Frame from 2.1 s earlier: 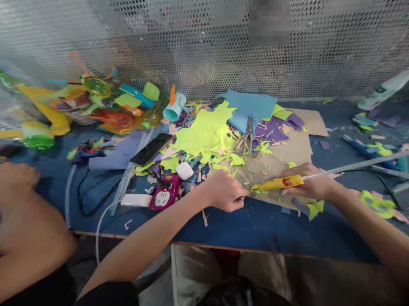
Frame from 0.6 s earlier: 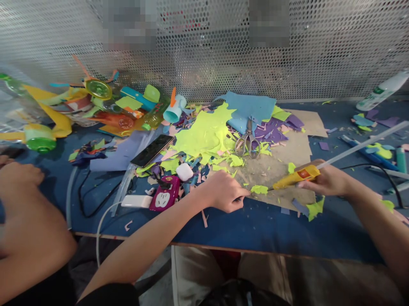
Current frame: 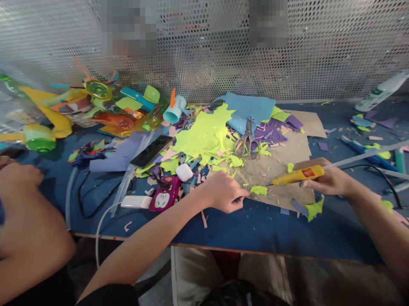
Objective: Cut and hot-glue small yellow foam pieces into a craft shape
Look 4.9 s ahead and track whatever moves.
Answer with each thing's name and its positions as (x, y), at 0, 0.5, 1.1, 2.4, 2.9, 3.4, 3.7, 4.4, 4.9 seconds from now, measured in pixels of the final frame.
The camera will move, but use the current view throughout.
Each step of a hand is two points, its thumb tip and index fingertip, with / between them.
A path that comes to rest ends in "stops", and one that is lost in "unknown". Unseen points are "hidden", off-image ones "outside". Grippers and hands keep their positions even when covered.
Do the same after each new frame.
yellow hot glue gun: hidden hidden (297, 176) hidden (296, 176) (326, 147) (328, 138) (315, 149) (315, 149)
left hand: (239, 198)/(243, 198) (239, 198)/(243, 198) (238, 198)/(245, 198) (239, 198)/(244, 198) (240, 198)/(244, 198) (242, 193)/(244, 192) (242, 177)/(242, 173) (240, 173)/(237, 168) (244, 171)/(242, 155)

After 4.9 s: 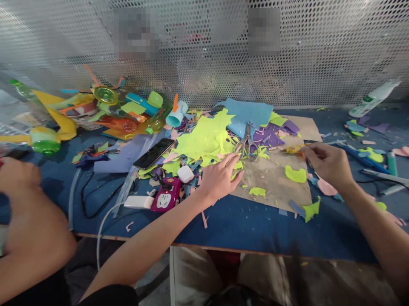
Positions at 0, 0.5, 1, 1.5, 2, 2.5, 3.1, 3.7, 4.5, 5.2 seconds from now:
small yellow foam cutout: hidden (261, 166) (259, 176) (258, 178) (258, 179) (259, 181) (261, 172) (259, 181) (259, 185) (258, 190)
left hand: (243, 173)/(241, 158) (250, 178)/(256, 163) (256, 179)/(255, 177) (258, 181)/(255, 183) (257, 181)/(254, 182) (258, 182)/(255, 183) (245, 167)/(243, 170) (252, 174)/(250, 181) (255, 182)/(253, 187) (251, 191)/(245, 193)
right hand: (306, 151)/(300, 152) (275, 172)/(268, 166) (264, 178)/(262, 178) (262, 183)/(264, 177) (263, 184)/(265, 183) (262, 185)/(264, 182) (271, 177)/(270, 178) (273, 185)/(269, 187) (267, 186)/(268, 189) (264, 190)/(265, 192)

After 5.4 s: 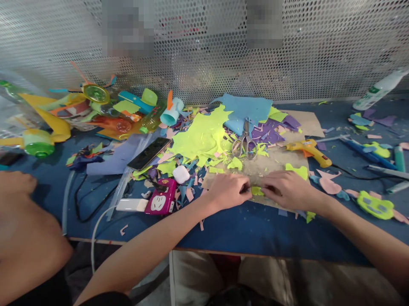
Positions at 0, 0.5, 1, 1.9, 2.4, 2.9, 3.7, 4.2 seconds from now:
small yellow foam cutout: (257, 192) (257, 192) (256, 187) (254, 181) (253, 183) (254, 183) (255, 182) (259, 184)
small yellow foam cutout: (257, 190) (257, 191) (256, 186) (254, 180) (253, 182) (254, 182) (255, 181) (259, 183)
left hand: (249, 191)/(245, 193) (257, 195)/(252, 186) (257, 191)/(252, 185) (257, 184)/(256, 181) stops
right hand: (263, 190)/(269, 192) (267, 183)/(277, 188) (262, 191)/(263, 189) (266, 183)/(263, 179) (264, 185)/(261, 183) (266, 182)/(264, 182) (272, 178)/(271, 178) (302, 150)/(292, 144)

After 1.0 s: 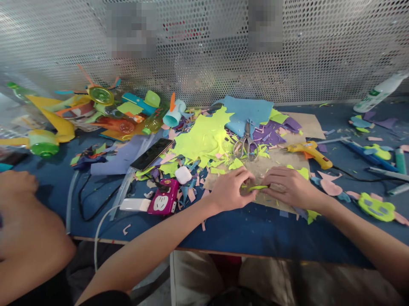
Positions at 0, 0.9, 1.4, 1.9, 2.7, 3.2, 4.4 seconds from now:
small yellow foam cutout: (258, 188) (255, 182) (254, 184) (255, 184) (256, 183) (260, 185) (244, 170)
small yellow foam cutout: (258, 187) (255, 181) (254, 183) (255, 184) (256, 182) (260, 184) (245, 168)
left hand: (258, 192)/(254, 186) (258, 185)/(257, 182) (258, 187)/(257, 183) (259, 188)/(257, 183) (259, 186)/(257, 185) (260, 186)/(259, 184) (245, 171)/(244, 168)
right hand: (263, 192)/(264, 190) (267, 184)/(264, 181) (265, 186)/(262, 184) (268, 184)/(265, 183) (273, 180)/(272, 180) (302, 152)/(293, 146) unknown

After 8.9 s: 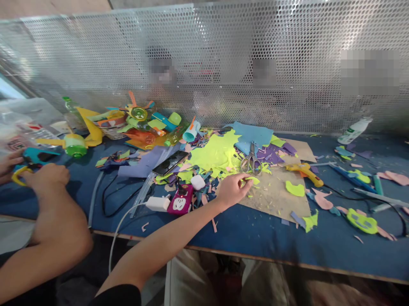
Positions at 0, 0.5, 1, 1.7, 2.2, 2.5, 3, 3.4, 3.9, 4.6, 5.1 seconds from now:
small yellow foam cutout: (253, 180) (253, 179) (252, 179) (251, 176) (257, 189) (258, 187) (254, 182) (250, 173) (250, 173) (240, 172) (250, 174)
small yellow foam cutout: (253, 179) (253, 178) (252, 178) (251, 175) (257, 188) (258, 186) (254, 181) (250, 172) (250, 172) (240, 171) (250, 173)
left hand: (252, 182)/(252, 180) (253, 181)/(252, 180) (252, 180)/(251, 178) (251, 178)/(251, 176) (260, 192)/(259, 191) (260, 189)/(258, 188) (260, 187)/(256, 187) (252, 176)/(251, 174) (248, 175)/(249, 176) (240, 169)/(240, 178) (250, 173)/(253, 170)

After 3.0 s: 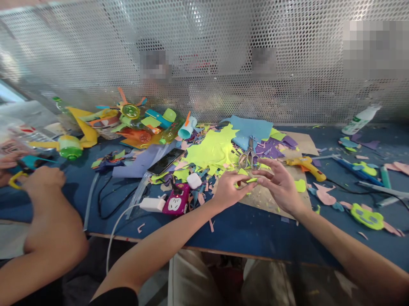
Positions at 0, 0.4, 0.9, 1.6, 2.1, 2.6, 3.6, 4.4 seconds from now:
small yellow foam cutout: (251, 180) (246, 171) (247, 171) (237, 170) (247, 172) (245, 173) (253, 173) (243, 168)
small yellow foam cutout: (251, 179) (246, 170) (247, 170) (237, 169) (247, 171) (245, 172) (253, 172) (243, 167)
left hand: (257, 185)/(254, 185) (249, 175)/(249, 171) (245, 173)/(247, 173) (236, 167)/(236, 176) (247, 171)/(250, 168) (246, 171)/(247, 173) (247, 171)/(249, 175) (244, 169)/(244, 168)
right hand: (259, 181)/(263, 163) (260, 183)/(263, 164) (253, 194)/(254, 173) (260, 188)/(261, 165) (261, 194)/(255, 170) (259, 195)/(250, 174) (267, 171)/(258, 167) (266, 171)/(261, 174)

